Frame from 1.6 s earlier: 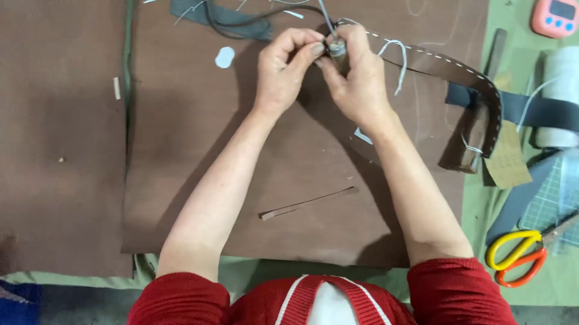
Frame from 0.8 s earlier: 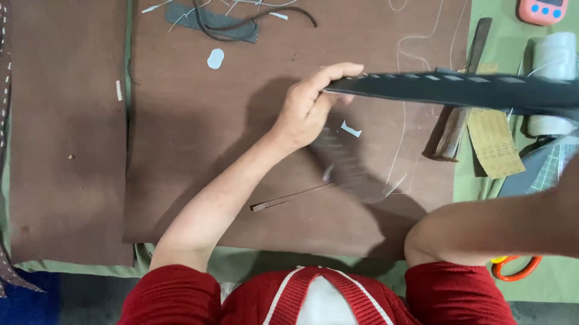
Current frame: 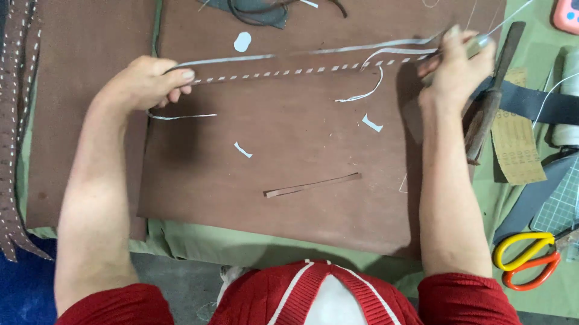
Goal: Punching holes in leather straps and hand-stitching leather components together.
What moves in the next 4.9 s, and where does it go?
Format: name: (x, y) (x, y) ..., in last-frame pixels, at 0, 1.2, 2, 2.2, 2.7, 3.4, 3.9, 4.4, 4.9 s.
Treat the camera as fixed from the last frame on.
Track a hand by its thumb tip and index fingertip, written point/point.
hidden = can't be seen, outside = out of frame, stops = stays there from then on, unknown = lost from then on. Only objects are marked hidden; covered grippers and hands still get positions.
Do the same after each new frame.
long leather strap with white stitching: (303, 65) (293, 73) (284, 75) (285, 73) (293, 73) (271, 69) (285, 71) (287, 69) (292, 69)
awl with pale wooden handle: (472, 47) (465, 49) (473, 51) (464, 51) (468, 51) (407, 46) (331, 78) (435, 57) (392, 63)
left hand: (189, 73)/(187, 93) (369, 78)/(363, 76) (356, 79)/(351, 78) (385, 80)/(376, 80) (400, 214)/(404, 217) (246, 113)/(246, 102) (292, 114)/(283, 75) stops
right hand: (462, 26)/(467, 38) (444, 38)/(454, 48) (456, 37)/(457, 47) (439, 42)/(451, 45) (439, 44)/(456, 46) (389, 50)/(392, 43) (324, 86)/(328, 81) (422, 68)/(434, 74) (380, 76)/(382, 69)

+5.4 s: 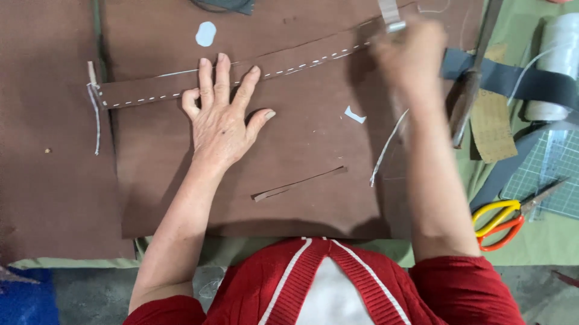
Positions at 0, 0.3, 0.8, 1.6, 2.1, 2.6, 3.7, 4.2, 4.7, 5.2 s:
long leather strap with white stitching: (264, 68) (265, 67) (267, 66) (262, 64) (272, 60) (341, 58) (339, 63) (330, 62) (339, 57) (330, 57)
awl with pale wooden handle: (394, 28) (398, 29) (370, 35) (405, 9) (420, 1) hidden (289, 57) (379, 47) (408, 44) (464, 19)
left hand: (270, 110)/(256, 70) (270, 111)/(256, 71) (270, 110)/(256, 70) (270, 110)/(256, 70) (272, 110)/(256, 70) (232, 94)/(231, 77) (181, 84)/(169, 81) (183, 82)/(168, 78) stops
right hand: (380, 37)/(384, 38) (380, 41)/(390, 39) (368, 43)/(373, 45) (396, 22)/(401, 21) (398, 16)/(415, 10) (484, 28)/(481, 42) (291, 77)/(278, 65) (359, 64)/(367, 64) (389, 59)/(392, 45) (449, 34)/(455, 34)

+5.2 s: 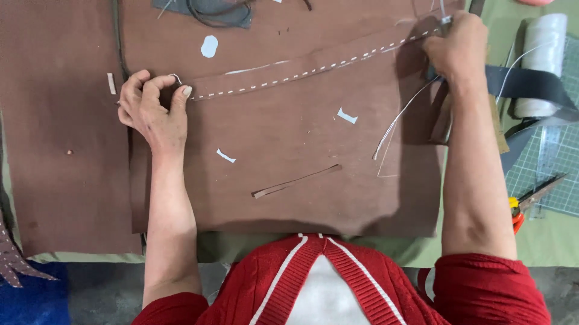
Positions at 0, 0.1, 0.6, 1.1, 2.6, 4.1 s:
long leather strap with white stitching: (321, 61) (320, 58) (307, 64) (309, 74) (308, 76) (321, 70)
awl with pale wooden handle: (446, 23) (453, 14) (424, 25) (352, 61) (414, 39) (344, 88)
left hand: (190, 89)/(175, 82) (191, 88)/(172, 74) (207, 89)/(197, 78) (194, 116)/(202, 111) (188, 109)/(194, 109) (191, 112)/(188, 109)
right hand: (433, 38)/(439, 37) (441, 23)/(444, 21) (422, 41)/(424, 24) (341, 65)/(351, 63) (399, 38)/(409, 36) (349, 92)/(345, 80)

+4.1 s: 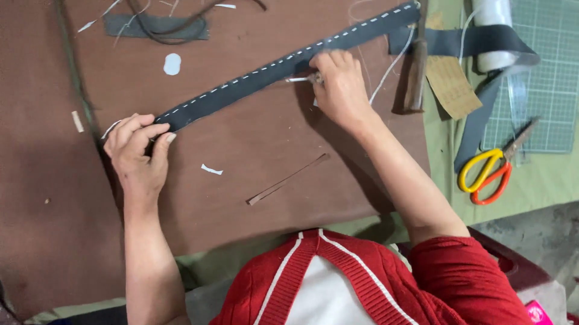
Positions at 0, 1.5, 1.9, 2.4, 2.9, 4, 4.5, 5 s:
awl with pale wooden handle: (316, 79) (334, 84) stops
short rectangular leather piece, brown with grey back: (157, 27) (157, 27) (157, 27) hidden hidden (155, 39) (142, 36) hidden
wide black unstitched leather strip: (479, 40) (479, 40) (484, 48) (494, 52) (492, 53) (424, 99) stops
dark brown leather cord: (185, 25) (185, 25) (185, 25) hidden hidden (167, 38) (175, 82) (175, 82)
left hand: (169, 132)/(166, 129) (168, 128)/(164, 125) (166, 130)/(162, 129) (168, 133)/(163, 131) (172, 138)/(167, 133) (140, 85)/(145, 93) (115, 83)/(120, 90) (161, 105)/(159, 105)
right hand: (322, 81)/(315, 70) (523, 84)/(527, 79) (471, 60)/(456, 42) (432, 61)/(430, 41) (450, 52)/(442, 38) (297, 110)/(290, 106) (138, 32)/(141, 30) unknown

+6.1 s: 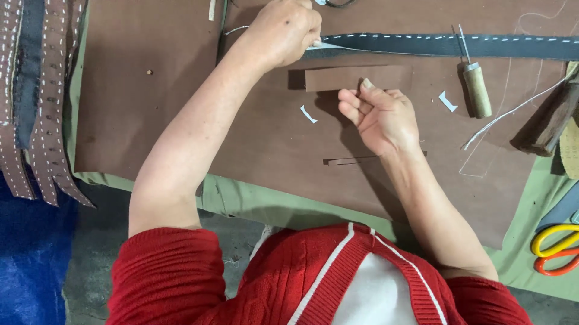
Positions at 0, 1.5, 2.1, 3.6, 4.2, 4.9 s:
long leather strap with white stitching: (434, 45) (434, 41) (436, 41) (434, 43) (431, 43) (457, 35)
short rectangular leather piece, brown with grey back: (355, 79) (356, 74) (370, 65) (348, 58) (392, 59) (536, 97)
left hand: (316, 35)/(305, 43) (312, 40)/(308, 41) (301, 37)/(310, 45) (314, 46)/(307, 49) (300, 48)/(310, 41) outside/(359, 1)
right hand: (363, 83)/(359, 90) (360, 80)/(374, 71) (384, 73)/(380, 74) (331, 54)/(329, 59) (380, 81)/(392, 82) (511, 96)/(540, 100)

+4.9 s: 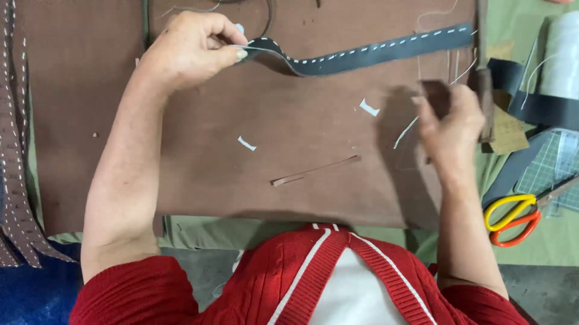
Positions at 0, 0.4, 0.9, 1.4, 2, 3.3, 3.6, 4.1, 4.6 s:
long leather strap with white stitching: (344, 61) (356, 50) (330, 29) (312, 43) (333, 38) (356, 66) (360, 77) stops
short rectangular leather piece, brown with grey back: (436, 96) (275, 19) (303, 49) (374, 22) (252, 44) outside outside (338, 21) (344, 22)
left hand: (239, 55)/(244, 54) (243, 39)/(244, 40) (225, 62)/(238, 55) (180, 79)/(188, 75) (224, 64)/(231, 57) (330, 7)/outside (328, 7)/outside (326, 3)/outside (333, 4)/(316, 15)
right hand: (416, 98)/(440, 98) (270, 36)/(281, 12) (319, 57)/(312, 24) (366, 31)/(377, 25) (257, 64)/(255, 40) outside (336, 0)/outside (341, 25)/(343, 8) (349, 14)/(360, 23)

